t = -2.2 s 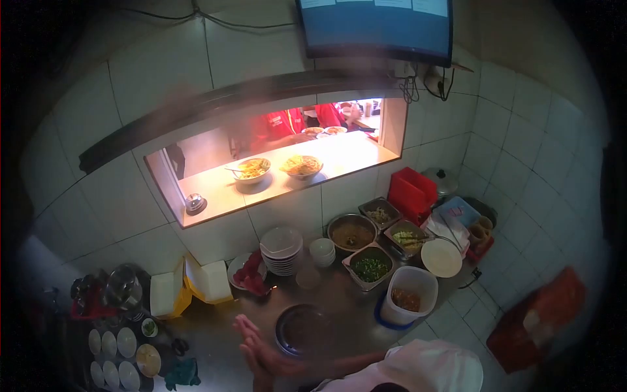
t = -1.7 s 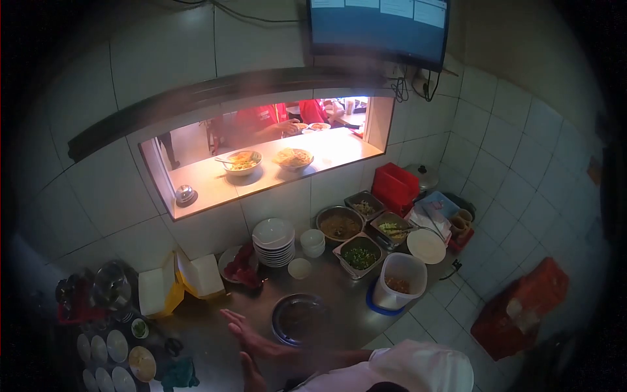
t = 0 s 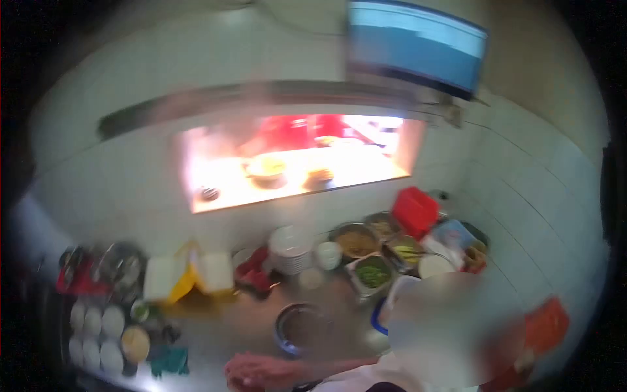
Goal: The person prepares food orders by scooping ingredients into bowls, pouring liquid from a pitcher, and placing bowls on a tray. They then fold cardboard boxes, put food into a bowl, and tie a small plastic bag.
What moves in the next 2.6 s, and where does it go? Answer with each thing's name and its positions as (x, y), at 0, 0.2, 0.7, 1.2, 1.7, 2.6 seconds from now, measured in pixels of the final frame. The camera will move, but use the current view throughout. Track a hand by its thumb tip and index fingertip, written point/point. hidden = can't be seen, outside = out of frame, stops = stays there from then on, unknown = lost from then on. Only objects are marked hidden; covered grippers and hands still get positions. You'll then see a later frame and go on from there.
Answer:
round steel mixing bowl: (302, 329) (302, 329) (302, 329) (302, 329) (302, 329) (290, 347)
metal tongs: hidden hidden hidden hidden (295, 323) (293, 336)
left hand: (227, 367)/(236, 358) (234, 351)/(249, 342) (228, 352)/(241, 361) (225, 357)/(244, 345) (219, 370)/(232, 368) (283, 366)/(279, 363)
right hand: (249, 377)/(237, 372) (257, 353)/(244, 341) (277, 337)/(270, 336) (257, 341)/(250, 333) (261, 349)/(259, 346) (313, 336)/(306, 325)

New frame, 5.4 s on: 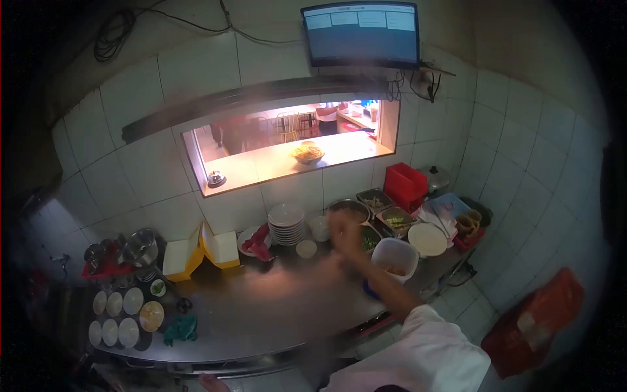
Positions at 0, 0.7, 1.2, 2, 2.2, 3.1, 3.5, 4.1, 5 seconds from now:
left hand: (208, 372)/(203, 371) (207, 339)/(193, 344) (207, 341)/(194, 346) (265, 297)/(273, 308) (258, 269)/(267, 285) (224, 332)/(209, 324) outside outside outside
right hand: (331, 216)/(331, 221) (394, 55)/(401, 35) (353, 57)/(359, 38) (381, 50)/(399, 34) (327, 91)/(332, 78) (215, 321)/(203, 332) (179, 386)/(181, 388) (186, 352)/(190, 348) (192, 342)/(201, 341)

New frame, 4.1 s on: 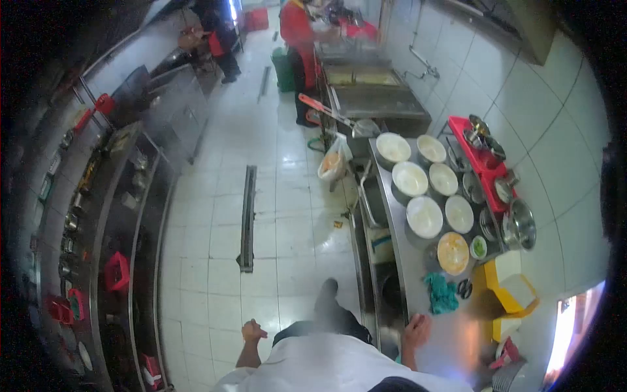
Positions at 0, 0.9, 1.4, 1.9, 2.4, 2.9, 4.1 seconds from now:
large yellow and white takeaway box: (509, 281) (509, 281) (509, 281) (509, 281) (509, 281) hidden (464, 345)
left hand: (255, 317)/(258, 323) (273, 211)/(272, 219) (268, 240)/(267, 242) (393, 240)/(384, 249) (482, 294)/(488, 289) unknown
right hand: (419, 313)/(423, 314) (427, 309)/(426, 316) (370, 343)/(355, 346) (414, 371)/(401, 369) outside unknown

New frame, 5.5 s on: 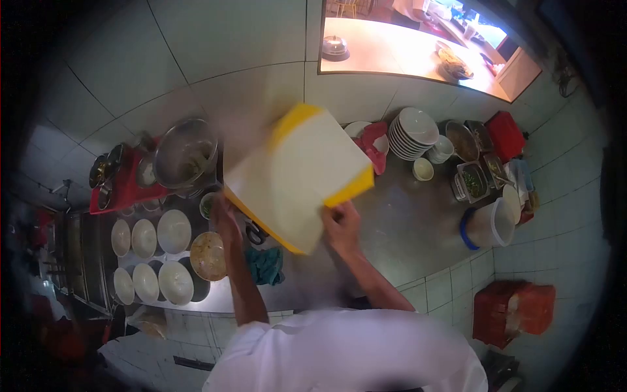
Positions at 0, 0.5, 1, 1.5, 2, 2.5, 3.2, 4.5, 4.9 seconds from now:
large yellow and white takeaway box: (297, 179) (269, 160) stops
small yellow and white takeaway box: hidden hidden (322, 145) (323, 140) (352, 233) (340, 272) (359, 268) (423, 226) (426, 193)
small yellow and white takeaway box: hidden hidden hidden hidden (331, 151) (331, 151) (327, 143) (370, 202) (379, 194)
left hand: (224, 193)/(230, 186) (244, 197)/(220, 192) (237, 176)/(228, 174) (259, 198)/(239, 187) (339, 237)/(329, 224) (315, 279)/(312, 275) (337, 273)/(334, 268) (350, 223)/(342, 200) (362, 218)/(354, 198)
right hand: (323, 208)/(327, 204) (312, 155)/(320, 152) (321, 141)/(316, 145) (336, 127)/(341, 131) (343, 215)/(346, 215) (310, 159)/(313, 160) (333, 133)/(329, 137) (405, 234)/(409, 220) (411, 210)/(410, 203)

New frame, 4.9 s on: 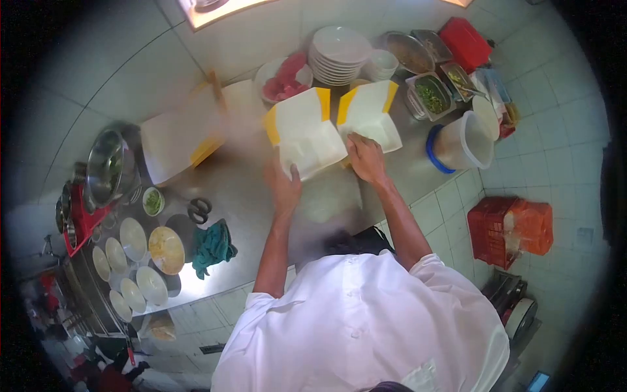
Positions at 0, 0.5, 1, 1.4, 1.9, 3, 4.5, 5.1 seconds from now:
left hand: (293, 166)/(276, 146) (389, 158)/(384, 145) (476, 147)/(472, 157) (489, 135)/(487, 145) (517, 111)/(515, 119) (510, 78)/(513, 81) (496, 88)/(497, 88) (504, 83)/(508, 86)
right hand: (351, 142)/(351, 134) (424, 179)/(423, 162) (510, 152)/(509, 151) (520, 107)/(520, 106) (496, 86)/(494, 81) (533, 90)/(533, 91) (510, 92)/(510, 91) (516, 87)/(516, 88)

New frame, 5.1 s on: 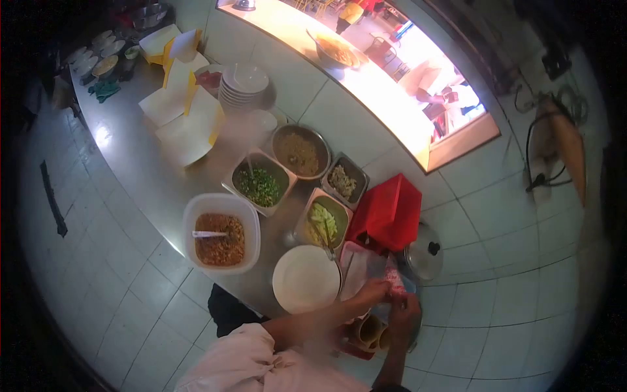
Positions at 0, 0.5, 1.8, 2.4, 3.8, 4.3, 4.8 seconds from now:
pink-printed pack of plastic bags: (395, 280) (400, 305) hidden (394, 289) stops
small clear plastic bag: hidden hidden (430, 344) (325, 315) (235, 284) (256, 300) (312, 298)
left hand: (390, 280)/(393, 288) (406, 316)/(405, 298) (432, 321)/(425, 316) (310, 311)/(308, 313) (233, 272)/(235, 271) (255, 286)/(264, 286) (306, 302)/(307, 298)
right hand: (398, 291)/(401, 296) (412, 323)/(414, 326) (446, 338)/(439, 341) (355, 300)/(351, 298) (236, 289)/(237, 284) (263, 299)/(269, 296) (316, 301)/(323, 301)

